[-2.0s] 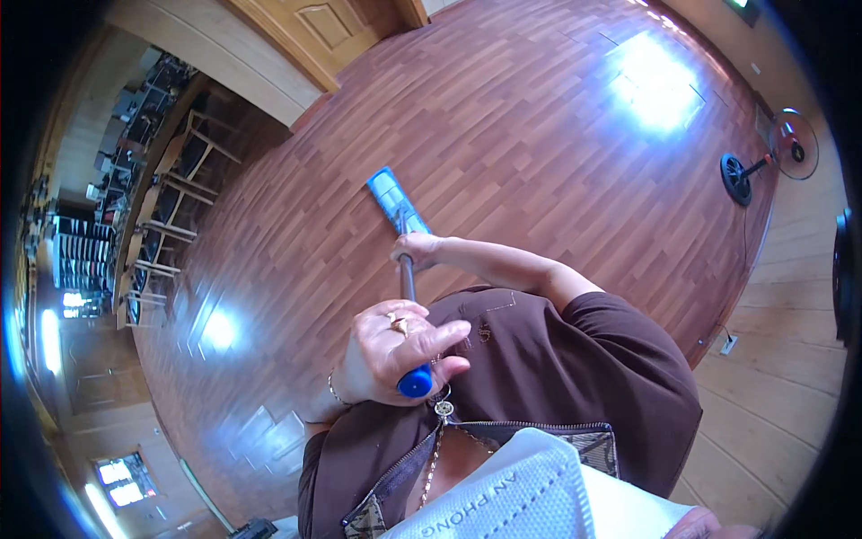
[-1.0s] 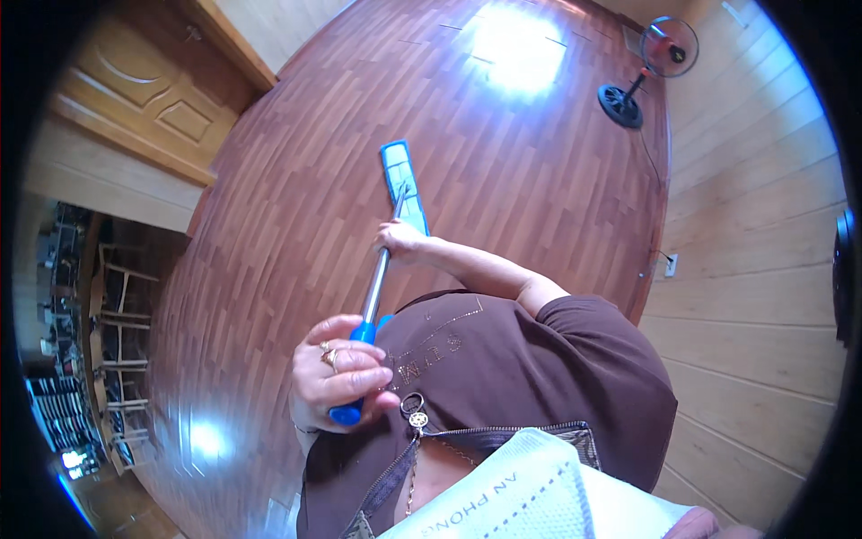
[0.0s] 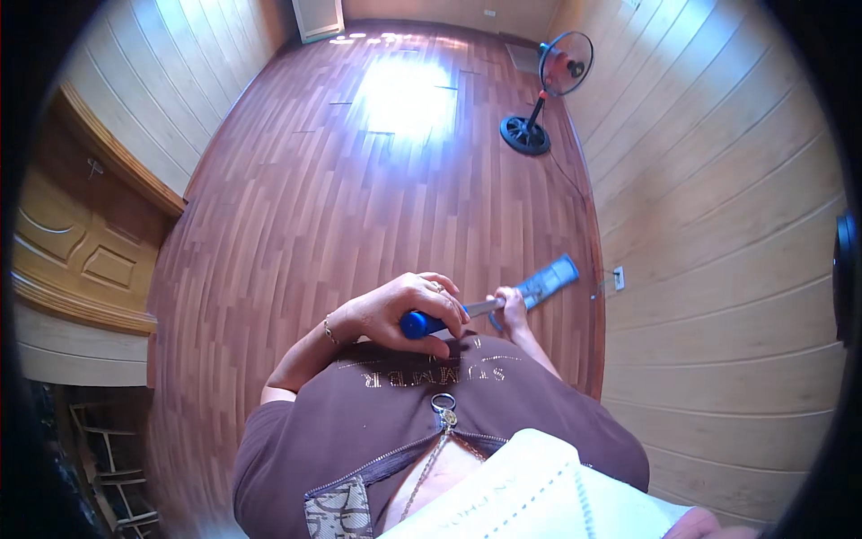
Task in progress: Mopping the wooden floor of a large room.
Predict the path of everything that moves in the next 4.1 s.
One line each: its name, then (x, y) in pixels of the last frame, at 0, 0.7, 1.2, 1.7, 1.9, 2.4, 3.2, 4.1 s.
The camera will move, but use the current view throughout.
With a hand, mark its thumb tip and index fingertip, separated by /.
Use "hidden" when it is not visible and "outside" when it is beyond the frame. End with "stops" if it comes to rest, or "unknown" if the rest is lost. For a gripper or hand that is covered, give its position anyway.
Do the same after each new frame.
blue flat mop with metal handle: (494, 305) (510, 245) (459, 189) (412, 195) (385, 203) (371, 242) (376, 243) (395, 326)
left hand: (448, 359)/(458, 338) (435, 225)/(434, 219) (449, 198)/(443, 193) (446, 194)/(437, 196) (449, 188)/(435, 198) (432, 186)/(416, 184) (384, 231)/(381, 236) (386, 345)/(390, 349)
right hand: (488, 298)/(496, 300) (484, 258)/(484, 258) (455, 202)/(458, 202) (408, 212)/(407, 209) (396, 229)/(395, 226) (386, 213)/(378, 219) (426, 157)/(422, 158) (407, 255)/(404, 255)

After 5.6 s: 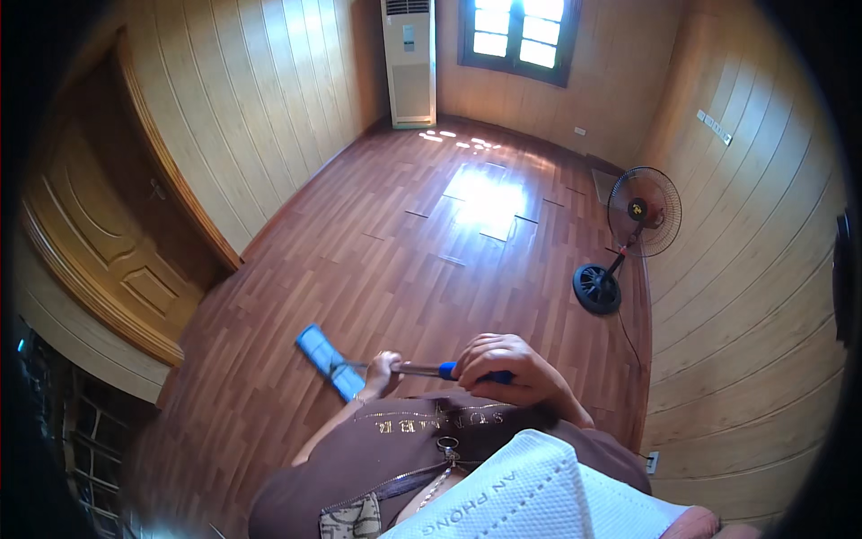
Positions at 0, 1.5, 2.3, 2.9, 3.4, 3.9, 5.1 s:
blue flat mop with metal handle: (397, 368) (391, 280) (390, 321) (409, 304) (403, 306) (434, 306) (407, 293)
left hand: (407, 365)/(398, 367) (431, 309)/(433, 306) (383, 347)/(380, 357) (411, 336)/(404, 349) (451, 329)/(445, 332) (474, 347)/(471, 342) (396, 298)/(392, 302)
right hand: (471, 396)/(467, 386) (438, 350)/(440, 329) (466, 240)/(461, 246) (491, 195)/(488, 204) (556, 317)/(541, 306) (499, 403)/(494, 392) (470, 291)/(464, 291)

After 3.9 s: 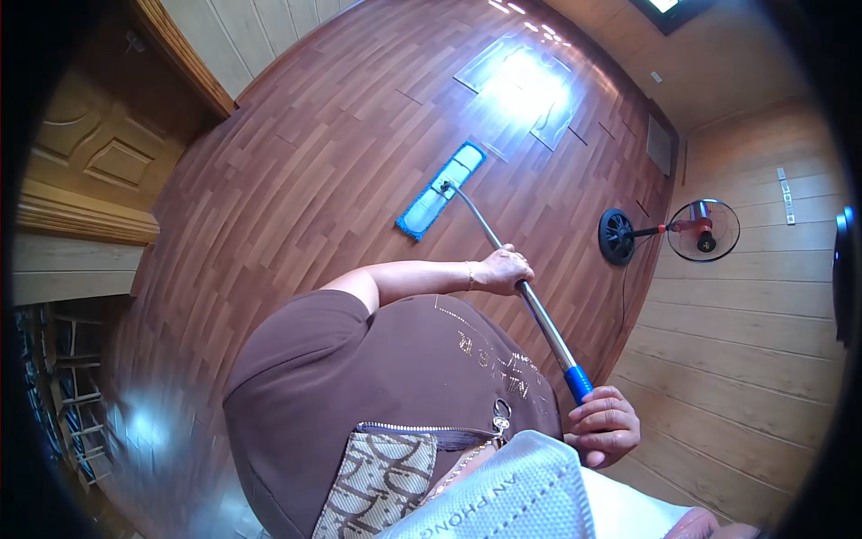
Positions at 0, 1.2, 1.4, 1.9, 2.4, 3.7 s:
blue flat mop with metal handle: (494, 241) (441, 193) (408, 201) (404, 143) (421, 74) (355, 71)
left hand: (518, 292)/(516, 285) (419, 188)/(412, 193) (385, 199)/(380, 206) (390, 157)/(385, 158) (454, 120)/(459, 118) (377, 88)/(370, 87)
right hand: (586, 469)/(580, 441) (537, 222)/(527, 216) (491, 190)/(487, 192) (506, 114)/(503, 119) (543, 124)/(545, 113) (383, 97)/(384, 88)

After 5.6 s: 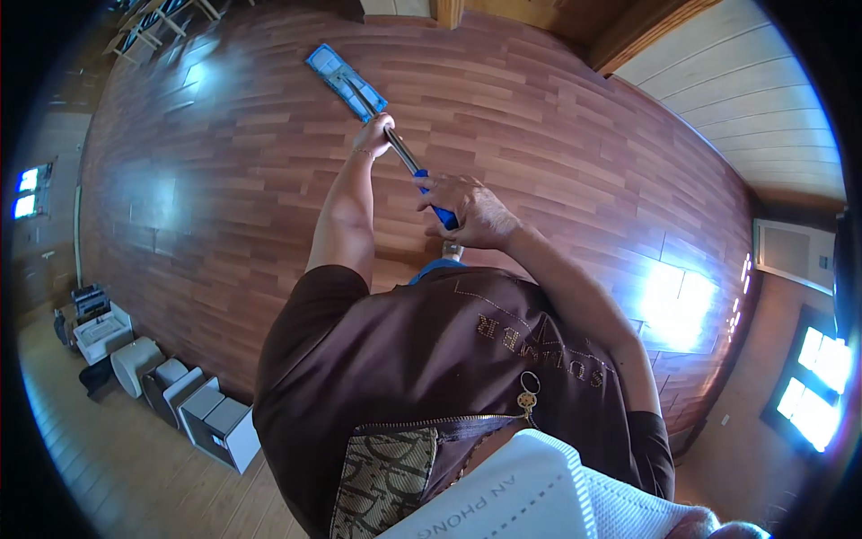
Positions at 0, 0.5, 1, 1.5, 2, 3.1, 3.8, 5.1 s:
blue flat mop with metal handle: (389, 135) (377, 196) (545, 291) (632, 358) (622, 422) (304, 265) (256, 387) (346, 431)
left hand: (401, 137)/(391, 129) (381, 184)/(366, 194) (534, 272)/(512, 267) (599, 372)/(600, 366) (597, 443)/(597, 433) (333, 240)/(328, 239) (277, 355)/(272, 360) (375, 374)/(363, 376)
right hand: (431, 236)/(424, 207) (471, 244)/(467, 236) (629, 407)/(630, 394) (614, 512)/(623, 508) outside (365, 380)/(358, 367) (304, 430)/(295, 423) outside

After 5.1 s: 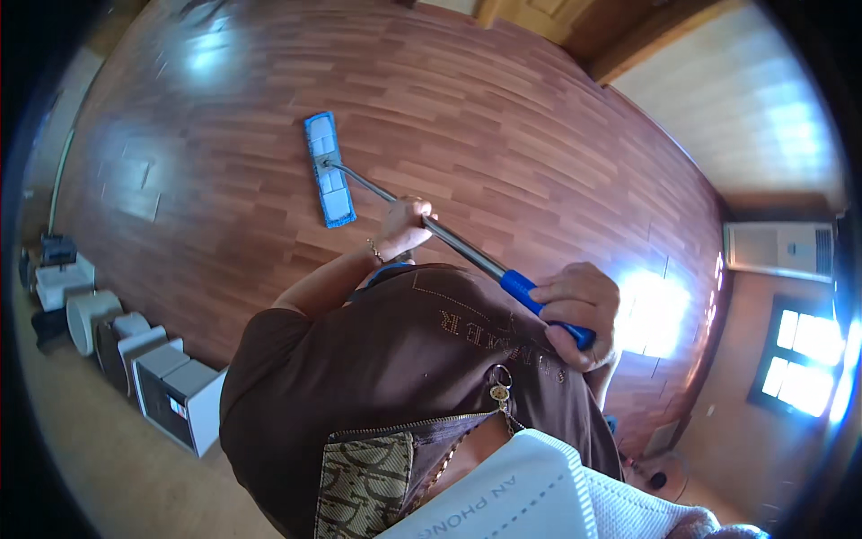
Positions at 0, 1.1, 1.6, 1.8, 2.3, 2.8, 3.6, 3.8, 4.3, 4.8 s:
blue flat mop with metal handle: (426, 221) (303, 185) (374, 234) (396, 237) (508, 275) (605, 252) hidden (744, 208) (687, 361) (757, 314)
left hand: (435, 218)/(422, 221) (343, 277)/(349, 273) (440, 270)/(428, 266) (449, 251)/(431, 253) (458, 250)/(448, 263) (502, 249)/(490, 264) outside (547, 245)/(531, 280) (572, 299)/(552, 319) (648, 304)/(634, 279)
right hand: (550, 332)/(549, 313) (104, 317)/(141, 322) (488, 457)/(514, 398) (565, 430)/(574, 372) (671, 346)/(685, 338) unknown

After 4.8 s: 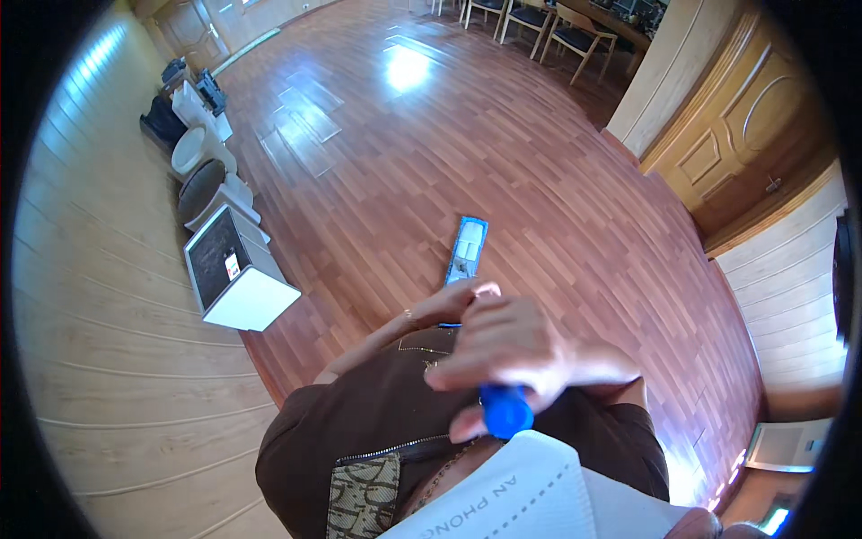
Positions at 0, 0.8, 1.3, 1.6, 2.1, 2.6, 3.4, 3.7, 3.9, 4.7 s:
blue flat mop with metal handle: (467, 276) (391, 267) (502, 293) (592, 384) (563, 535) outside (509, 528) (556, 534) (582, 538) (616, 438)
left hand: (494, 321)/(494, 305) (231, 287)/(203, 257) (293, 202)/(290, 142) (561, 366)/(610, 319) outside outside outside outside outside outside
right hand: (461, 435)/(441, 379) (378, 287)/(392, 281) (438, 272)/(442, 268) (528, 336)/(532, 331) (545, 472)/(541, 476) (502, 519)/(489, 523) (498, 496)/(484, 496) (542, 506)/(531, 509) (567, 509)/(561, 513) (570, 398)/(572, 393)

